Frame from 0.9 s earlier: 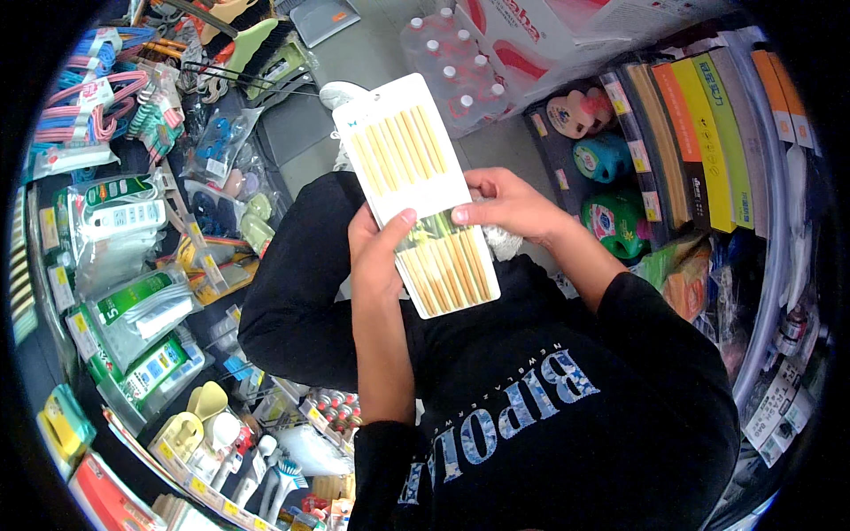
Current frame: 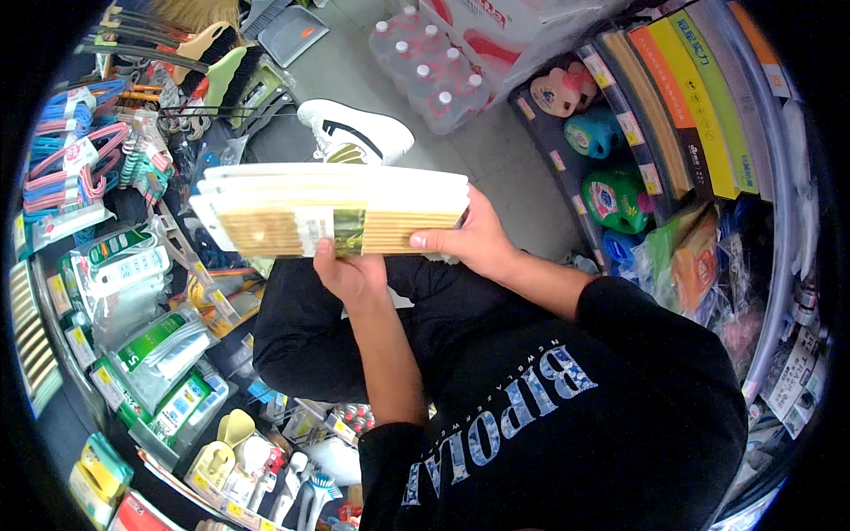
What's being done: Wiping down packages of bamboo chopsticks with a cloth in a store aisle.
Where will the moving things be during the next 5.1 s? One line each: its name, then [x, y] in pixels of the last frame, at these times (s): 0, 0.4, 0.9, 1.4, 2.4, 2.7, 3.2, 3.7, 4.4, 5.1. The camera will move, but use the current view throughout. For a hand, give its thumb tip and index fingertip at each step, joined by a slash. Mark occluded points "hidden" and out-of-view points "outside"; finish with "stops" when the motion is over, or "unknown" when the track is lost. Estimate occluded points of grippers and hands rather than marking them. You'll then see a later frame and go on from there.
stack of bamboo chopstick packages: [332, 212] [337, 286] [346, 276] [420, 68] [414, 65] [415, 62] [419, 60] [425, 82] stops
grey-white wiping cloth: [438, 228] [417, 216] [426, 209] [481, 179] [444, 132] [444, 130] [452, 133] [499, 222] hidden hidden
left hand: [325, 235]/[317, 194] [314, 301]/[311, 253] [317, 290]/[320, 240] [312, 224]/[313, 196] [263, 361]/[248, 363] [262, 360]/[249, 362] [265, 366]/[250, 366] [260, 406]/[245, 409] [259, 429]/[249, 432] [258, 416]/[242, 416]
right hand: [413, 237]/[417, 185] [425, 293]/[421, 250] [432, 288]/[424, 245] [494, 102]/[481, 93] [442, 83]/[436, 81] [444, 84]/[437, 85] [452, 87]/[440, 94] [494, 200]/[486, 207] [474, 241]/[476, 239] [462, 218]/[467, 207]

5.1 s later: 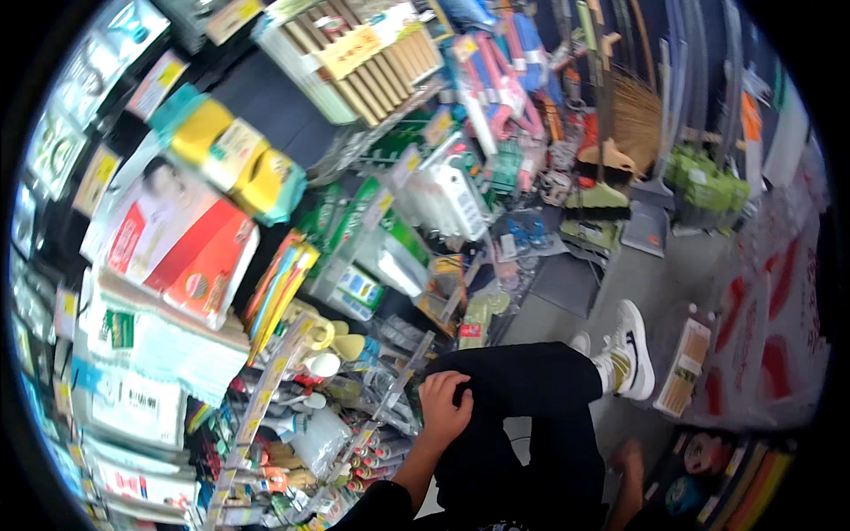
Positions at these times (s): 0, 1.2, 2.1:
stack of bamboo chopstick packages: [684, 368] [684, 368] [698, 357]
grey-white wiping cloth: hidden [572, 457] [615, 427]
left hand: [476, 387]/[474, 374] [528, 447]/[523, 452] [529, 387]/[529, 384]
right hand: [613, 450]/[621, 448] [607, 451]/[608, 427] [696, 381]/[691, 381]

